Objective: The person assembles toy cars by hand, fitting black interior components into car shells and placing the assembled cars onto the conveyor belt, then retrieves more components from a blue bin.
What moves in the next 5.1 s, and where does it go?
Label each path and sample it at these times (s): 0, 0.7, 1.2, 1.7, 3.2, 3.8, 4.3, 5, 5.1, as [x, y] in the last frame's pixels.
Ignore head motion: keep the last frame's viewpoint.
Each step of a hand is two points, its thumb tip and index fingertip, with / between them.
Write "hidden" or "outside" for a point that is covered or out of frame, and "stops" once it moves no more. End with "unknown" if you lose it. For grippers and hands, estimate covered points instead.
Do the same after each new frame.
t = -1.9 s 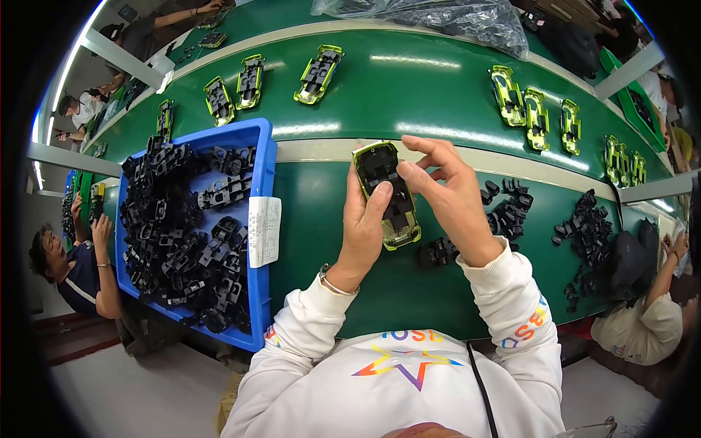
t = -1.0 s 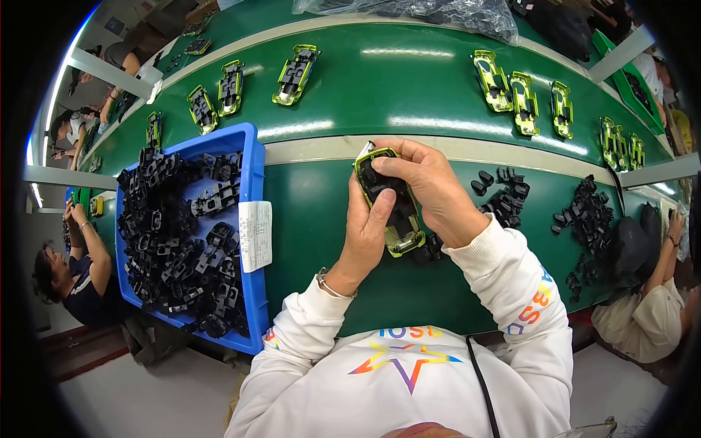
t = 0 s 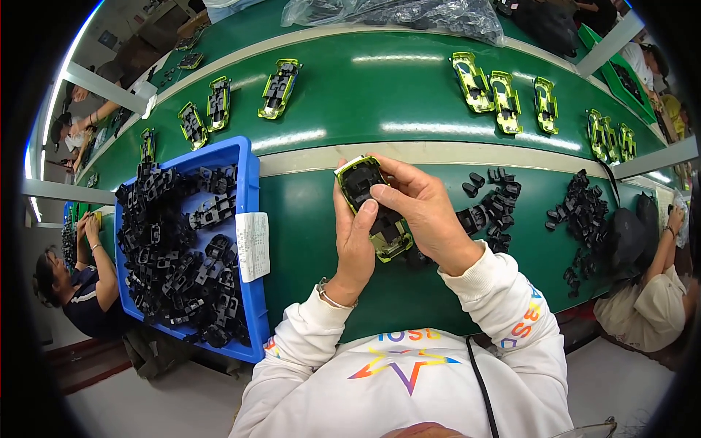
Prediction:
lime green toy car shell: [375, 208] [367, 207] [370, 209] [349, 194] [368, 202] [385, 216] [379, 205] [398, 211] [391, 204]
left hand: [366, 201]/[347, 162] [367, 207]/[341, 161] [374, 217]/[342, 168] [302, 195]/[338, 164] [364, 196]/[358, 165] [380, 202]/[374, 166] [375, 191]/[359, 157] [397, 198]/[391, 166] [391, 189]/[387, 163]
right hand: [374, 187]/[366, 158] [365, 174]/[351, 161] [365, 179]/[353, 163] [368, 224]/[374, 169] [404, 213]/[379, 180] [389, 189]/[376, 176] [425, 159]/[421, 133] [416, 175]/[412, 146] [480, 164]/[478, 135]

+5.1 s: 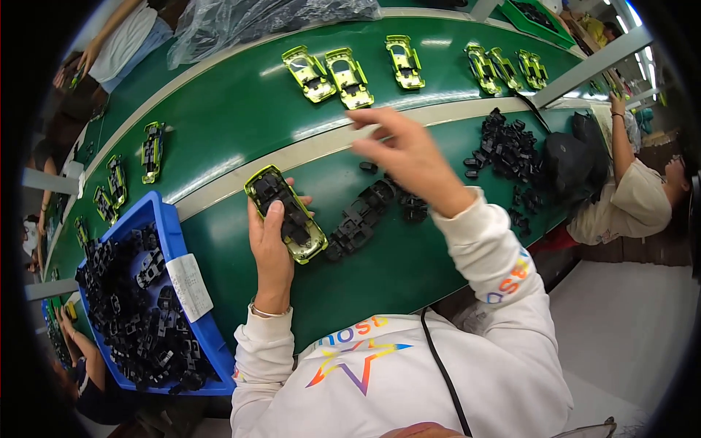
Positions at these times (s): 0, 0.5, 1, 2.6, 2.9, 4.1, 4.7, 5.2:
lime green toy car shell: [286, 214] [275, 211] [257, 206] [278, 199] [243, 155] [191, 126] stops
lime green toy car shell: [309, 73] [309, 73] [309, 73] [309, 73] [309, 73] [277, 92] [266, 199] [295, 209]
black plastic car interior: [373, 198] [373, 198] [373, 198] [373, 198] [373, 198] [373, 198] [349, 202] [358, 189]
small black seat piece: [369, 164] [361, 152] [271, 207] [279, 196] [244, 155] [191, 126] stops
left hand: [278, 200]/[272, 176] [251, 200]/[261, 174] [255, 210]/[247, 173] [279, 206]/[257, 170] [237, 157]/[233, 138] [264, 95]/[254, 95] [266, 202]/[265, 180] [296, 213]/[290, 188]
right hand: [356, 144]/[350, 116] [370, 162]/[363, 144] [282, 221]/[280, 199] [287, 192]/[277, 159] [311, 161]/[304, 132] [440, 194]/[435, 181] [368, 205]/[342, 199] [354, 170]/[348, 158]

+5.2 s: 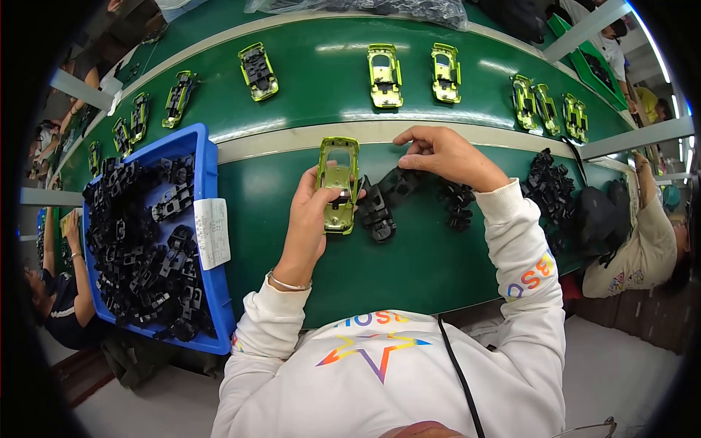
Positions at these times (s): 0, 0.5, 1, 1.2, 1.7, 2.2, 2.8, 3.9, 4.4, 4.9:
lime green toy car shell: [337, 185] [342, 186] [327, 172] [324, 169] [315, 171] [314, 167] [304, 170] [315, 177] [320, 184] [319, 182]
black plastic car interior: [400, 183] [404, 161] [397, 154] [401, 146] [318, 167] [316, 166] [305, 167] [315, 170] stops
left hand: [335, 189]/[334, 163] [335, 186]/[338, 160] [316, 169]/[328, 147] [301, 164]/[322, 143] [293, 173]/[315, 148] [288, 175]/[314, 152] [288, 181]/[312, 157] [310, 176]/[319, 153] [300, 181]/[326, 161] [287, 174]/[319, 152]
right hand: [403, 164]/[398, 151] [430, 139]/[433, 121] [405, 180]/[398, 151] [402, 166]/[407, 135] [334, 199]/[333, 164] [330, 204]/[328, 167] [336, 208]/[321, 172] [342, 219]/[328, 177] [346, 220]/[322, 181] [341, 214]/[320, 174]

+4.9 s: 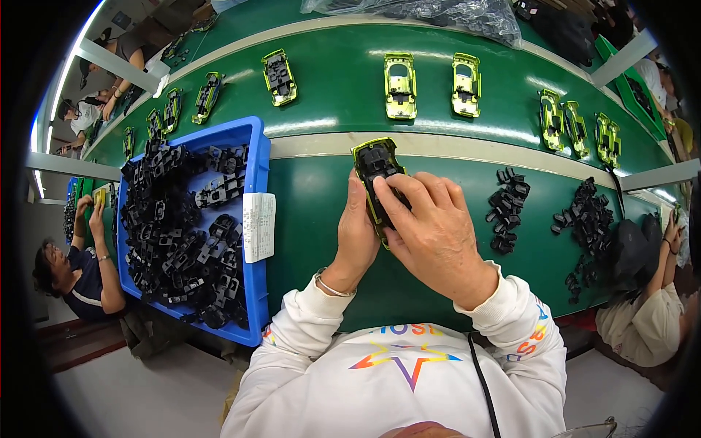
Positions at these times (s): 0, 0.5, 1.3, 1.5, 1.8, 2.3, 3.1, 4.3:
lime green toy car shell: [383, 189] [383, 194] [384, 194] [389, 195] [353, 183] [364, 182] [389, 181] [381, 188]
black plastic car interior: [381, 181] [381, 184] [385, 185] [389, 187] [352, 177] [363, 176] [387, 174] [380, 179]
small black seat piece: hidden hidden hidden hidden [512, 183] [510, 175] [421, 188] [376, 183]
left hand: [348, 178]/[380, 159] [349, 182]/[382, 169] [380, 184]/[390, 161] [389, 187]/[393, 160] [364, 176]/[366, 152] [374, 175]/[377, 155] [372, 182]/[380, 148] [373, 197]/[371, 155]
right hand: [398, 224]/[384, 182] [397, 226]/[380, 186] [404, 231]/[393, 192] [425, 228]/[414, 197] [527, 201]/[526, 188] [510, 181]/[512, 170] [440, 182]/[433, 172] [386, 188]/[394, 172]

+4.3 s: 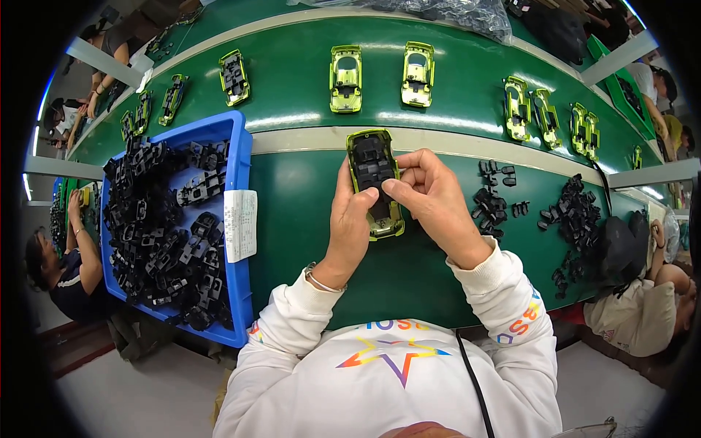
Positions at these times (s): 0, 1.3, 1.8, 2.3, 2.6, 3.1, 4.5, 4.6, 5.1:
lime green toy car shell: [375, 184] [274, 67] stops
lime green toy car shell: [346, 79] [346, 67] [327, 103] [358, 174] [364, 180] [360, 181] [364, 191] [364, 190] [373, 183]
black plastic car interior: [373, 175] [273, 66] stops
black plastic car interior: hidden [437, 232] [443, 238] [438, 212] [375, 195] [361, 179] [362, 183] [361, 182] [363, 177]
left hand: [372, 192]/[369, 149] [360, 75]/[324, 52] [328, 107]/[320, 91] [336, 166]/[349, 142] [331, 170]/[360, 148] [328, 172]/[360, 152] [352, 176]/[361, 159] [353, 174]/[359, 156] [357, 169]/[359, 149]
right hand: [386, 184]/[393, 167] [439, 255]/[451, 214] [460, 221]/[430, 204] [436, 241]/[454, 202] [388, 230]/[396, 184] [376, 212]/[382, 167] [381, 227]/[375, 188] [400, 223]/[398, 185] [514, 215]/[517, 201]

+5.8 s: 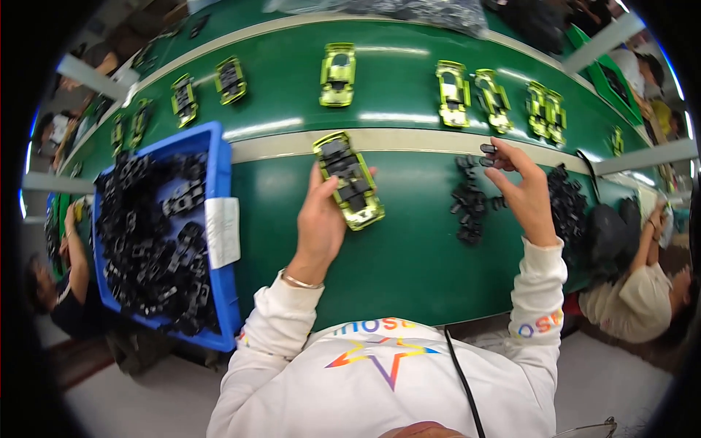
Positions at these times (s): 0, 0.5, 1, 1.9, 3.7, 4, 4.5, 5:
lime green toy car shell: [348, 181] [353, 179] [361, 188] [363, 195] [257, 71] stops
black plastic car interior: [346, 175] [351, 170] [358, 178] [362, 187] [256, 68] stops
small black seat piece: [487, 154] [363, 182] [356, 184] [360, 188] hidden hidden hidden hidden
bunch of black plastic car interiors: [184, 199] [184, 199] [184, 199] [184, 199] [184, 199] [184, 199] [185, 225] [175, 234]
left hand: [332, 178]/[340, 148] [350, 205]/[327, 146] [351, 203]/[345, 151] [354, 206]/[346, 160] [184, 264]/[155, 206] [215, 304]/[173, 249] [203, 276]/[174, 227] [184, 267]/[161, 233]
right hand: [481, 175]/[486, 144] [361, 201]/[371, 170] [371, 202]/[369, 184] [370, 200]/[370, 172] [232, 217]/[216, 187] [185, 191]/[182, 154] [198, 240]/[181, 191] [172, 235]/[163, 209]

